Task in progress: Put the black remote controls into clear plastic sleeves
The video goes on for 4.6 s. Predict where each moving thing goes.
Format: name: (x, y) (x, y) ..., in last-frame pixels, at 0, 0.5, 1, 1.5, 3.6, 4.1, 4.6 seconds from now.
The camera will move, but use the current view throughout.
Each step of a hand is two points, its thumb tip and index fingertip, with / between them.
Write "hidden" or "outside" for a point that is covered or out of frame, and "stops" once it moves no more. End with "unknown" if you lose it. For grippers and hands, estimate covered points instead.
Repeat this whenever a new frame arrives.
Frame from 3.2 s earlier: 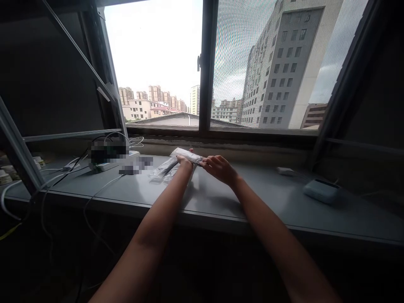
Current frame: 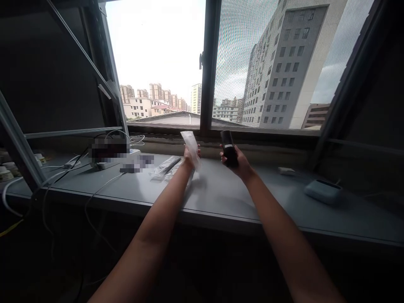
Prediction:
black remote control: (229, 149) (237, 145) (233, 151) (233, 150) (212, 170) (226, 165) (227, 168)
clear plastic sleeve: (191, 149) (195, 147) (194, 145) (194, 146) hidden (199, 154) (208, 169)
right hand: (233, 145)/(221, 147) (238, 142)/(236, 147) (232, 149)/(232, 149) (235, 152)/(234, 149) (212, 170)/(211, 173) (221, 167)/(226, 161) (226, 171)/(233, 168)

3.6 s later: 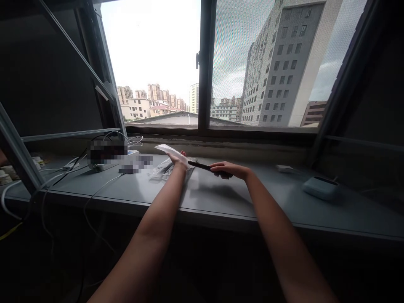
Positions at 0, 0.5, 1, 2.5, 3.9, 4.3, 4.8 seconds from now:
black remote control: (210, 169) (224, 163) (226, 167) (231, 174) (231, 174) (231, 174) (224, 168)
clear plastic sleeve: hidden (198, 154) (207, 168) (217, 172) (216, 180) (213, 166) (210, 174)
right hand: (210, 170)/(209, 172) (219, 166)/(225, 160) (225, 170)/(232, 167) (225, 149)/(225, 153) (223, 154)/(222, 157) (232, 150)/(230, 154) (221, 170)/(227, 166)

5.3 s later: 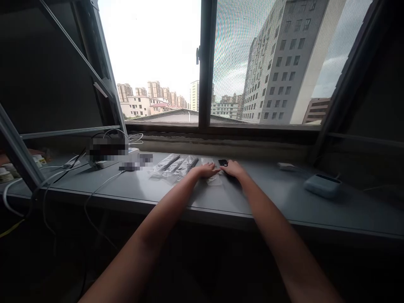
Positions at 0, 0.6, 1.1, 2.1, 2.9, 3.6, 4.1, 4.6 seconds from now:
black remote control: (193, 164) (193, 164) (193, 164) hidden hidden (200, 157) (203, 157) (209, 154)
clear plastic sleeve: (191, 167) (191, 167) (191, 167) hidden hidden (199, 156) (201, 156) (207, 154)
left hand: (220, 171)/(217, 165) (215, 167)/(217, 164) (216, 170)/(215, 164) (197, 163)/(196, 161) unknown
right hand: (220, 166)/(228, 163) (222, 165)/(224, 163) (219, 166)/(220, 164) (217, 165)/(221, 164) (216, 166)/(219, 164) (205, 160)/(207, 163) (206, 160)/(208, 162) (215, 156)/(211, 157)

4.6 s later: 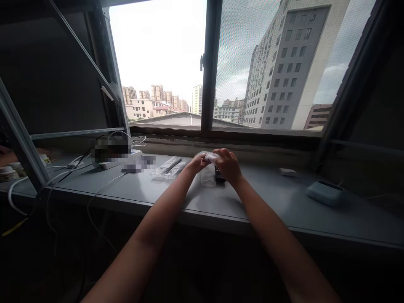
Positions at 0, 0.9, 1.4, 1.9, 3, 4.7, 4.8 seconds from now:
black remote control: (211, 158) (209, 158) (220, 150) (243, 154) (231, 172) (228, 170) (228, 170)
clear plastic sleeve: (209, 157) (206, 158) (193, 159) hidden (208, 170) (209, 173) (209, 173)
left hand: (206, 155)/(210, 153) (201, 158)/(204, 154) (189, 159)/(196, 154) unknown
right hand: (217, 160)/(212, 161) (215, 161)/(212, 163) (233, 145)/(231, 139) (268, 153)/(263, 152) (231, 169)/(231, 165) (217, 171)/(222, 167) (217, 171)/(222, 168)

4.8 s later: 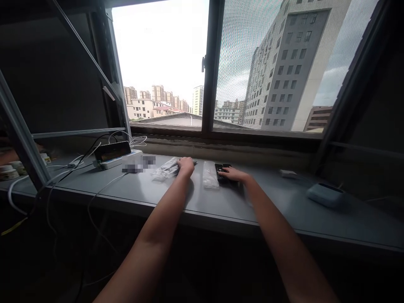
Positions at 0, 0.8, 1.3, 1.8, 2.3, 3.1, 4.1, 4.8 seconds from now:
black remote control: (182, 168) (187, 161) (201, 154) (203, 156) (206, 153) (210, 156) (258, 150) (242, 165)
clear plastic sleeve: (179, 170) (188, 161) (200, 154) (201, 156) (204, 153) (206, 156) (201, 161) (208, 168)
left hand: (192, 167)/(191, 162) (191, 161)/(187, 159) (196, 151)/(197, 151) (198, 153)/(199, 153) (198, 152)/(200, 152) (207, 152)/(210, 153) (201, 154)/(200, 151) (210, 163)/(206, 161)

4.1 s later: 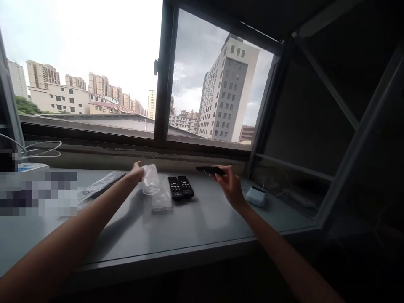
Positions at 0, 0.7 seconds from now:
black remote control: (210, 170) (198, 185)
clear plastic sleeve: (150, 178) (159, 191)
left hand: (151, 169)/(151, 165) (162, 179)/(158, 176)
right hand: (216, 176)/(218, 172) (203, 199)/(200, 195)

